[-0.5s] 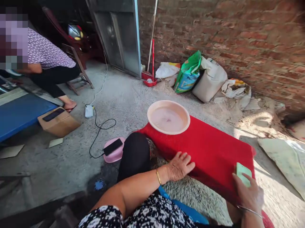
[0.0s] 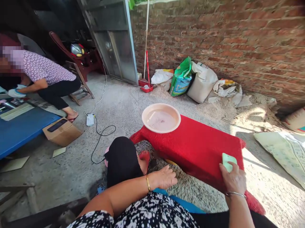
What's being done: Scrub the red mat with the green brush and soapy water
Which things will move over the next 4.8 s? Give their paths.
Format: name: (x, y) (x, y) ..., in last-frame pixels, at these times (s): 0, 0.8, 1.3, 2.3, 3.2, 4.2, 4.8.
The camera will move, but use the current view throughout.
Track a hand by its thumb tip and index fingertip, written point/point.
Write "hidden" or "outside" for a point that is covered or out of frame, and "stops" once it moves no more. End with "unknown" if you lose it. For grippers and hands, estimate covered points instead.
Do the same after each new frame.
light green scrub brush: (229, 163) (220, 155) (216, 149) (250, 167) (260, 168) hidden (189, 124)
left hand: (174, 182)/(172, 181) (180, 150)/(179, 138) (180, 149)/(178, 137) (184, 149)/(184, 140) (182, 143)/(182, 137) stops
right hand: (221, 162)/(229, 161) (211, 155)/(217, 154) (212, 153)/(216, 150) (239, 165)/(248, 165) (248, 165)/(257, 166) unknown

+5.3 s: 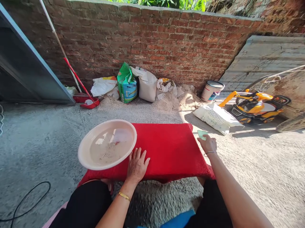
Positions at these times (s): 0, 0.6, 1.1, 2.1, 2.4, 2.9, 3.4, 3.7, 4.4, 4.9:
light green scrub brush: (203, 135) (142, 126) (153, 126) (175, 125) (187, 123) (137, 122) (177, 128) (204, 132) (168, 134) (206, 140)
right hand: (197, 137)/(201, 135) (142, 132)/(144, 127) unknown

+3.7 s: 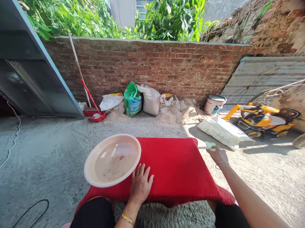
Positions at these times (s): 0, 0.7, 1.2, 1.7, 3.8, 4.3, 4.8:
light green scrub brush: (211, 146) (173, 148) (214, 156) (192, 161) hidden (204, 145) (211, 151)
right hand: (207, 148)/(211, 147) (172, 153)/(173, 148) (211, 159)/(213, 159) (192, 168)/(191, 163) unknown

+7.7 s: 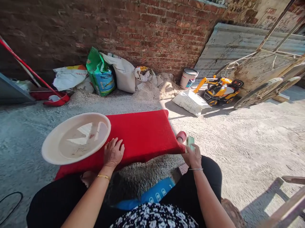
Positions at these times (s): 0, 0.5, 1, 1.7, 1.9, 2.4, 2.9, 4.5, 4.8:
light green scrub brush: (191, 144) (182, 148) (175, 151) (164, 154) (164, 154) (164, 154) (158, 166) (147, 164) (147, 160)
right hand: (185, 146)/(189, 144) (181, 148)/(182, 148) unknown

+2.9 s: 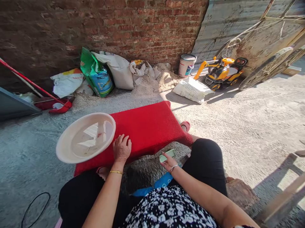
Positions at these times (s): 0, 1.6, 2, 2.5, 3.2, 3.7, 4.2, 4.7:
light green scrub brush: (167, 156) (156, 155) (155, 151) (167, 145) (147, 156) (179, 141) (149, 154) (168, 145)
left hand: (129, 140)/(128, 136) (129, 140)/(129, 137) (129, 140)/(129, 137) (129, 140)/(129, 137) (129, 140)/(129, 137) (129, 140)/(130, 137) (126, 141)/(128, 137) (119, 148)/(123, 145)
right hand: (161, 150)/(164, 153) (153, 154)/(154, 155) (150, 153)/(154, 153) (163, 147)/(165, 147) (148, 161)/(150, 153) (174, 145)/(182, 142) (148, 160)/(152, 148) (164, 152)/(170, 142)

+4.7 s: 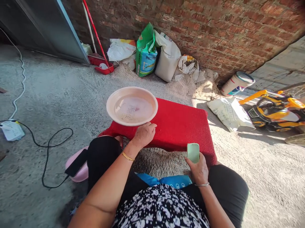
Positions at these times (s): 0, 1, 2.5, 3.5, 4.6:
light green scrub brush: (193, 153) (167, 133) hidden (154, 136) (150, 128)
left hand: (154, 129)/(156, 129) (141, 137)/(140, 140) (148, 143)/(146, 143) (138, 135)/(136, 139) (141, 133)/(140, 137)
right hand: (186, 156)/(195, 151) (165, 138)/(168, 132) unknown

